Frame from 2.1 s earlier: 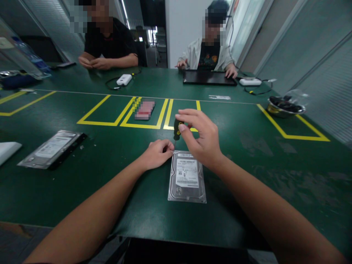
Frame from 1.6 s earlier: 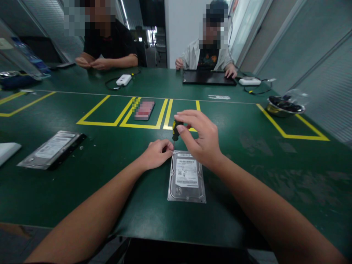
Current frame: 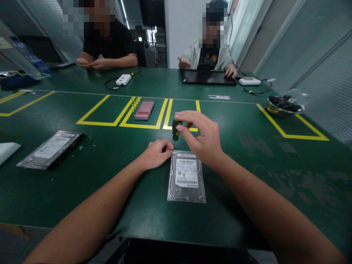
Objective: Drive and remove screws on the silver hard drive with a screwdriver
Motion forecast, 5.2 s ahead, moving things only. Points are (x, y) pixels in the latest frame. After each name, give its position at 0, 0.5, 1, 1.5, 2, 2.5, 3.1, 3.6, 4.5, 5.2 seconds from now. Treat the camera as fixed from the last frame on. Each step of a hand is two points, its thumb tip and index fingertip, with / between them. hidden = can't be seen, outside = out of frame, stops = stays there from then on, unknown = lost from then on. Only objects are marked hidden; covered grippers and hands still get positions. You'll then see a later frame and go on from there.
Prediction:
right hand: (181, 127)/(174, 120) (181, 127)/(173, 122) (178, 128)/(176, 122) (179, 129)/(175, 122) (178, 128)/(177, 122) (177, 129)/(174, 119) (176, 130)/(173, 117) (175, 131)/(173, 117) (174, 131)/(174, 120) (181, 128)/(177, 117)

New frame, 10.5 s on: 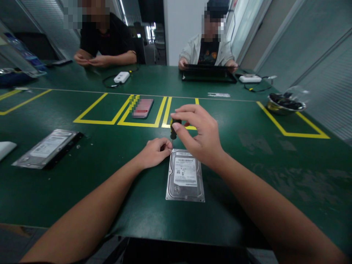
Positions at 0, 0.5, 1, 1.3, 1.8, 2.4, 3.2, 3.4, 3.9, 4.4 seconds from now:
right hand: (177, 124)/(170, 120) (172, 127)/(173, 123) (176, 126)/(172, 122) (173, 129)/(173, 124) (177, 126)/(172, 120) (173, 128)/(171, 119) (178, 126)/(173, 118) (170, 130)/(173, 120) (171, 130)/(170, 119) (173, 127)/(172, 119)

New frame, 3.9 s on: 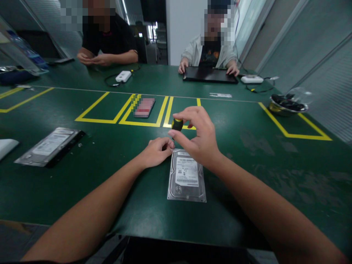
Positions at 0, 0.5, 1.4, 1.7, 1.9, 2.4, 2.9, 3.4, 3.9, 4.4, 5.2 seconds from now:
right hand: (174, 130)/(174, 119) (177, 127)/(175, 118) (179, 128)/(175, 119) (183, 126)/(174, 118) (182, 125)/(172, 117) (177, 128)/(175, 120) (176, 128)/(176, 121) (176, 129)/(175, 120) (176, 129)/(174, 120) (177, 130)/(172, 121) (179, 127)/(173, 120)

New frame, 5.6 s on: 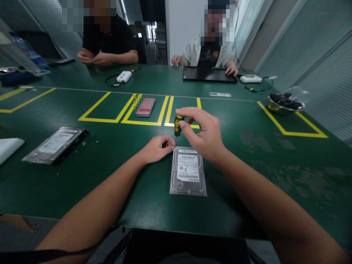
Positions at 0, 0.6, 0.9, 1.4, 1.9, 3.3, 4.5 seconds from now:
black and yellow screwdriver: (178, 128) (178, 128) (177, 128) (178, 129) (178, 130) (234, 152) (236, 153)
left hand: (175, 148)/(173, 149) (174, 148)/(173, 148) (174, 148)/(173, 148) (175, 148)/(173, 148) (175, 148)/(173, 148) (168, 153)/(176, 148) (169, 153)/(177, 148)
right hand: (183, 123)/(176, 116) (179, 125)/(176, 117) (181, 124)/(176, 117) (178, 127)/(177, 116) (174, 128)/(178, 117) (233, 154)/(228, 149) (192, 200)/(189, 165)

